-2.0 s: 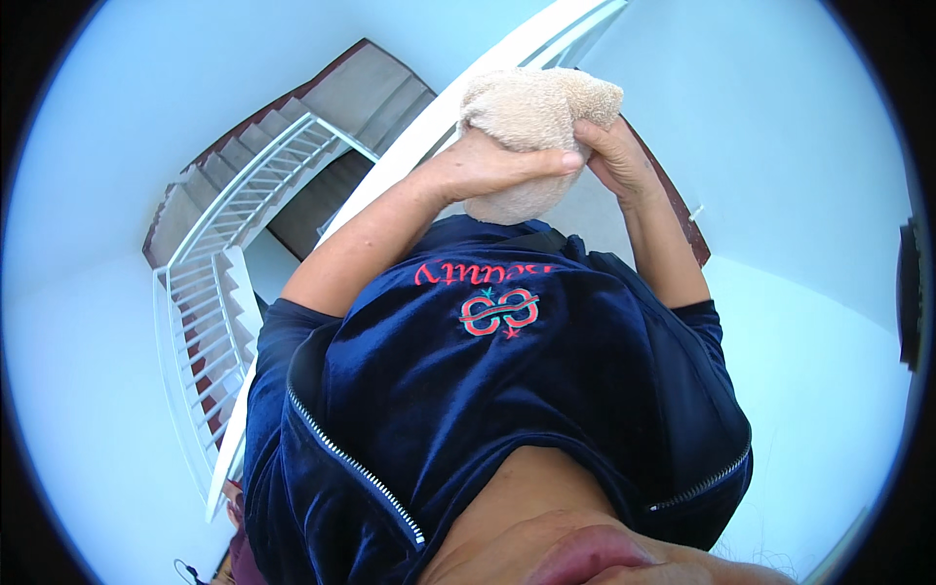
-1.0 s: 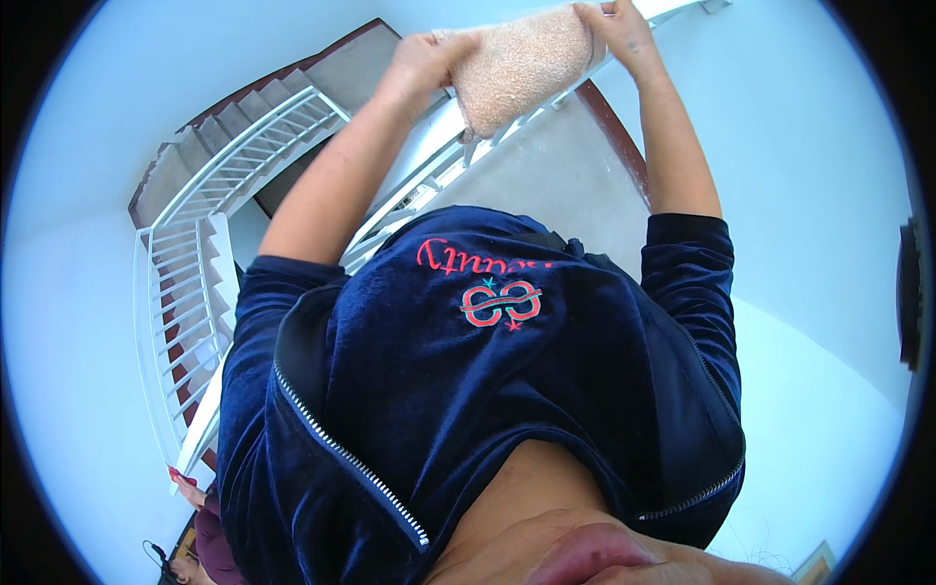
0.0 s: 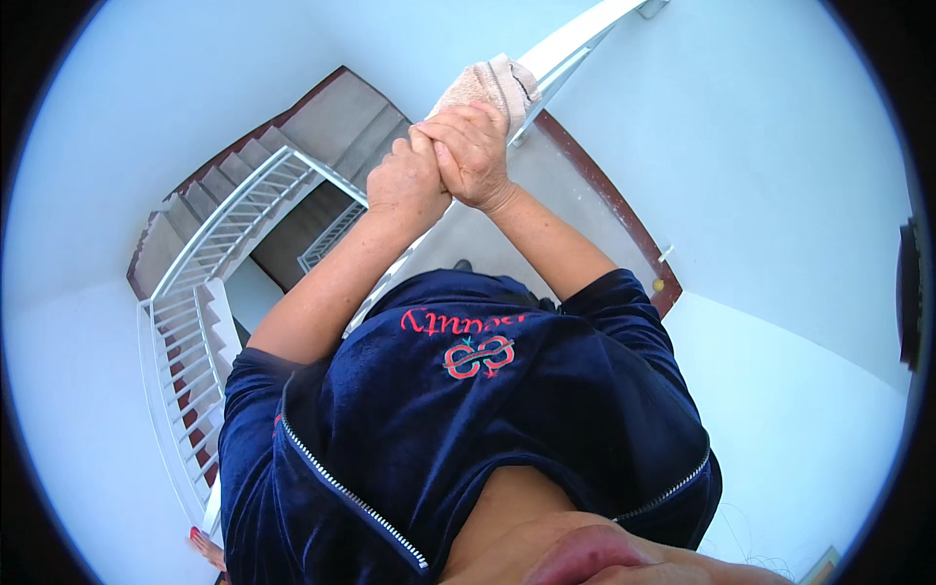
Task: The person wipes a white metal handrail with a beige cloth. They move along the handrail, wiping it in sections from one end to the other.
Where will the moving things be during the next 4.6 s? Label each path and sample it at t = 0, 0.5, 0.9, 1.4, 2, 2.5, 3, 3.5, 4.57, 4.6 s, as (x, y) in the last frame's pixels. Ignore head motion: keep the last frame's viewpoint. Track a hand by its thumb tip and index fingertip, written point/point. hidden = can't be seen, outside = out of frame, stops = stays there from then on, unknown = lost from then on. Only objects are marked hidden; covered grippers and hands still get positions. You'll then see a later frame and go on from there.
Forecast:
beige cloth: (483, 99) (535, 59) (544, 56) (560, 55) (459, 146) (469, 192) (486, 211) (451, 222) (412, 258) (412, 258)
left hand: (442, 173)/(424, 140) (504, 136)/(477, 92) (525, 124)/(496, 79) (539, 87)/(528, 74) (449, 171)/(437, 157) (447, 217)/(432, 197) (482, 222)/(465, 195) (456, 254)/(427, 223) (424, 278)/(397, 245) (425, 279)/(397, 245)
right hand: (440, 141)/(430, 127) (493, 80)/(485, 78) (510, 71)/(500, 67) (536, 57)/(523, 51) (437, 154)/(430, 140) (442, 208)/(434, 198) (474, 187)/(463, 173) (435, 217)/(431, 206) (401, 270)/(390, 257) (399, 270)/(388, 256)

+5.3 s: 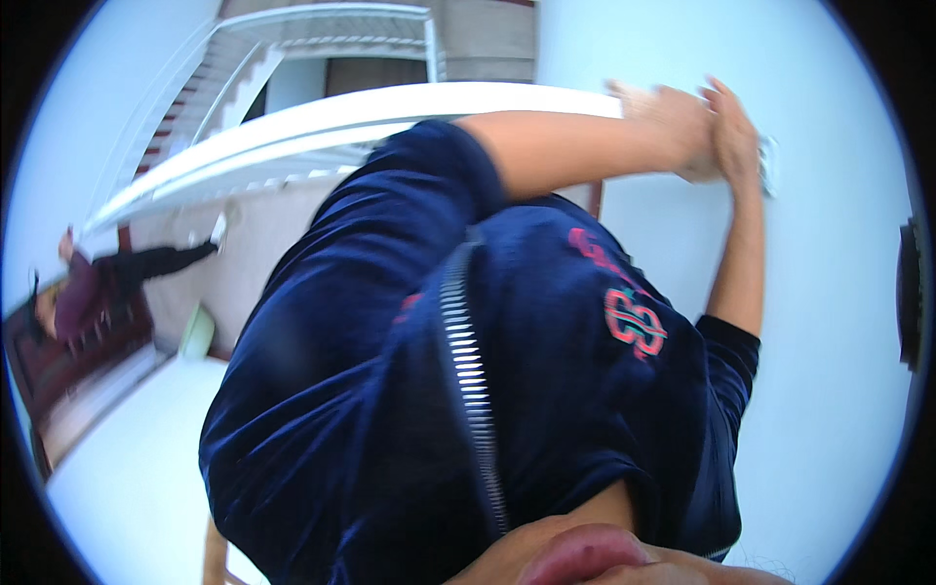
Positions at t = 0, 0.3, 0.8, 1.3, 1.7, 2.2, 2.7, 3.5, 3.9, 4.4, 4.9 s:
beige cloth: (665, 117) (682, 122) (668, 122) (495, 89) (481, 81) (427, 82) (307, 100) (489, 74) (327, 89) (387, 123) (556, 120)
left hand: (696, 167)/(689, 133) (708, 157)/(709, 136) (665, 140)/(666, 116) (503, 124)/(505, 57) (578, 112)/(576, 58) (475, 114)/(474, 51) (335, 120)/(338, 64) (515, 87)/(540, 45) (362, 108)/(359, 60) (412, 127)/(417, 102) (585, 128)/(581, 117)
right hand: (720, 97)/(710, 81) (734, 111)/(722, 109) (689, 93)/(678, 92) (510, 104)/(502, 48) (585, 100)/(585, 67) (663, 81)/(657, 68) (658, 82)/(656, 70) (674, 76)/(668, 67) (673, 78)/(669, 72) (682, 79)/(677, 75) (688, 83)/(684, 71)

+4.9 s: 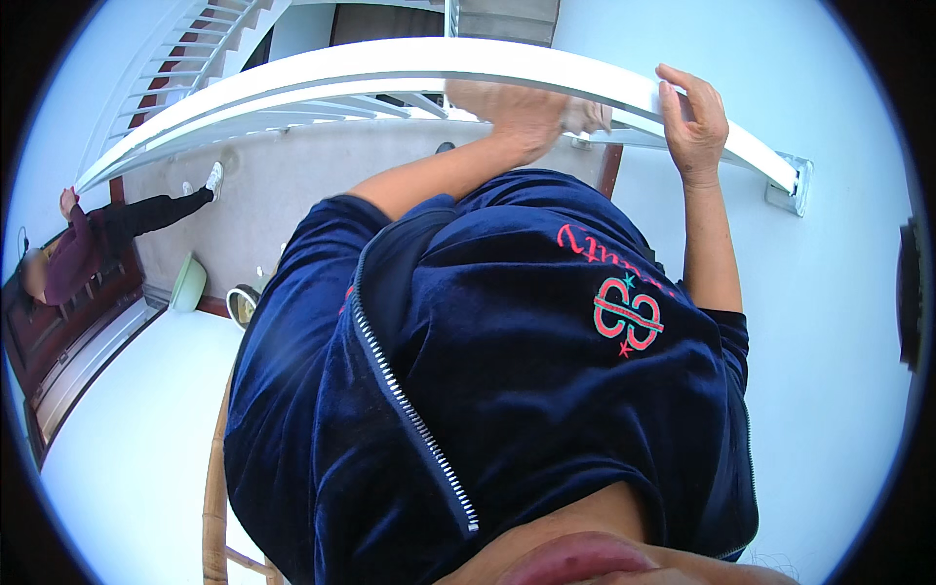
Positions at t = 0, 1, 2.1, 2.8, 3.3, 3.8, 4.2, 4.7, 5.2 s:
beige cloth: (524, 105) (605, 118) (699, 196) (718, 140) (747, 142) (752, 157) (742, 146) (621, 95) (517, 77)
left hand: (554, 116)/(552, 103) (622, 141)/(653, 137) (692, 176)/(719, 106) (691, 95)/(699, 69) (702, 158)/(747, 89) (699, 163)/(736, 129) (716, 157)/(732, 130) (586, 121)/(601, 74) (487, 95)/(516, 2)
right hand: (664, 85)/(662, 71) (666, 209)/(663, 195) (737, 210)/(748, 183) (687, 122)/(716, 79) (751, 119)/(751, 106) (749, 163)/(774, 132) (721, 161)/(739, 124) (614, 114)/(629, 71) (505, 89)/(515, 44)

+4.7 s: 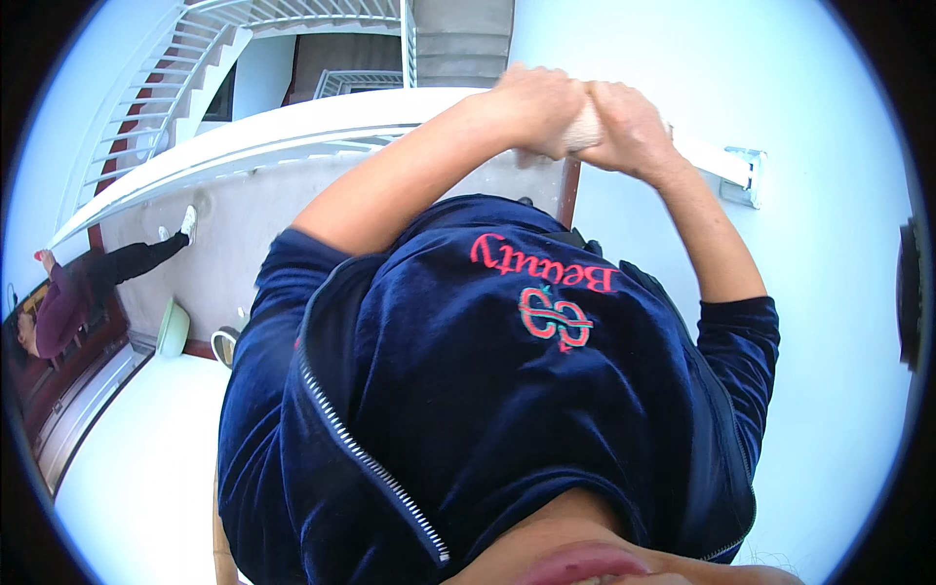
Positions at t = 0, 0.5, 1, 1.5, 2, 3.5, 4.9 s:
beige cloth: (582, 123) (482, 117) (411, 104) (567, 119) (629, 132) (292, 121) (456, 114)
left hand: (551, 152)/(562, 104) (455, 136)/(477, 43) (388, 132)/(388, 71) (550, 132)/(553, 77) (609, 143)/(624, 83) (276, 108)/(272, 87) (409, 134)/(418, 89)
right hand: (576, 141)/(589, 98) (472, 129)/(478, 84) (403, 128)/(402, 87) (561, 134)/(561, 86) (619, 145)/(626, 91) (293, 148)/(281, 107) (441, 114)/(438, 69)

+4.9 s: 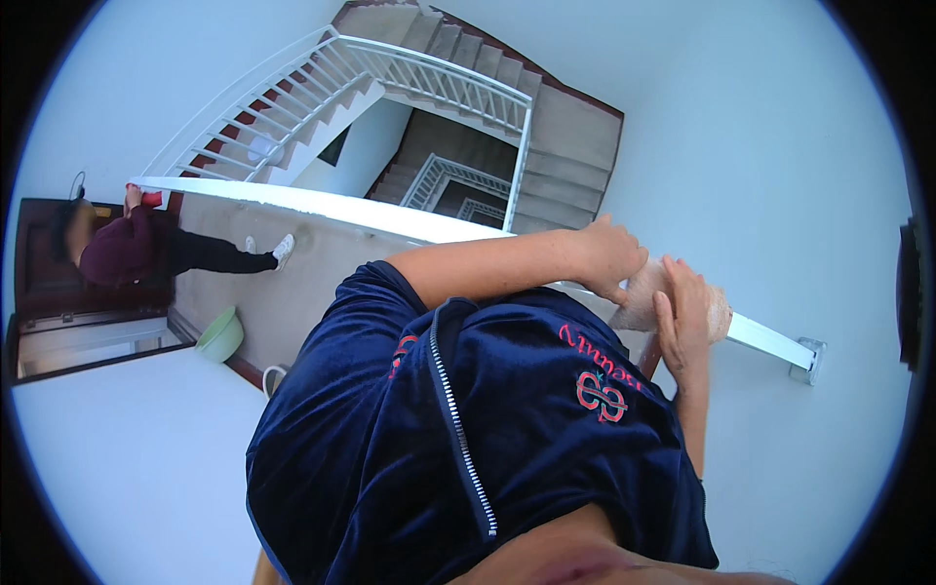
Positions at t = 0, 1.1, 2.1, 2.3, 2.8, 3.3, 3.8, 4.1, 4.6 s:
beige cloth: (661, 300) (743, 321) (752, 333) (740, 326) (776, 343) (743, 325) (742, 333) (773, 353) (776, 365)
left hand: (617, 300)/(628, 261) (622, 279)/(628, 274) (630, 270)/(640, 270) (625, 262)/(632, 260) (630, 254)/(632, 253) (640, 262)/(643, 261) (632, 267)/(637, 266) (636, 276)/(640, 275) (641, 285)/(645, 282)
right hand: (654, 298)/(664, 261) (728, 315)/(731, 297) (738, 321)/(743, 311) (733, 324)/(740, 311) (773, 320)/(778, 319) (741, 324)/(759, 317) (746, 306)/(745, 304) (785, 335)/(783, 327) (790, 371)/(802, 341)

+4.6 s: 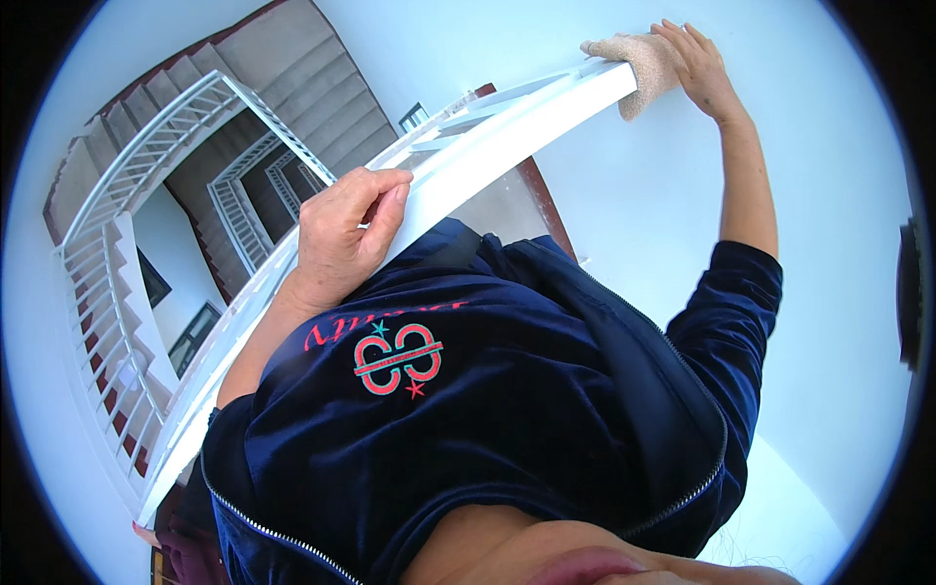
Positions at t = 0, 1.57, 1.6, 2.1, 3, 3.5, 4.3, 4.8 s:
beige cloth: (643, 67) (457, 186) (454, 189) (431, 207) (574, 100) (569, 103) (516, 125) (546, 108)
left hand: (401, 190)/(403, 180) (456, 135)/(445, 118) (456, 134)/(446, 119) (454, 149)/(441, 129) (464, 184)/(458, 143) (452, 167)/(447, 138) (310, 118)/(310, 96) (277, 118)/(278, 99)
right hand: (665, 62)/(654, 27) (435, 208)/(384, 170) (436, 209)/(384, 170) (393, 249)/(342, 213) (578, 135)/(596, 97) (551, 149)/(538, 79) (592, 141)/(557, 107) (578, 110)/(561, 87)

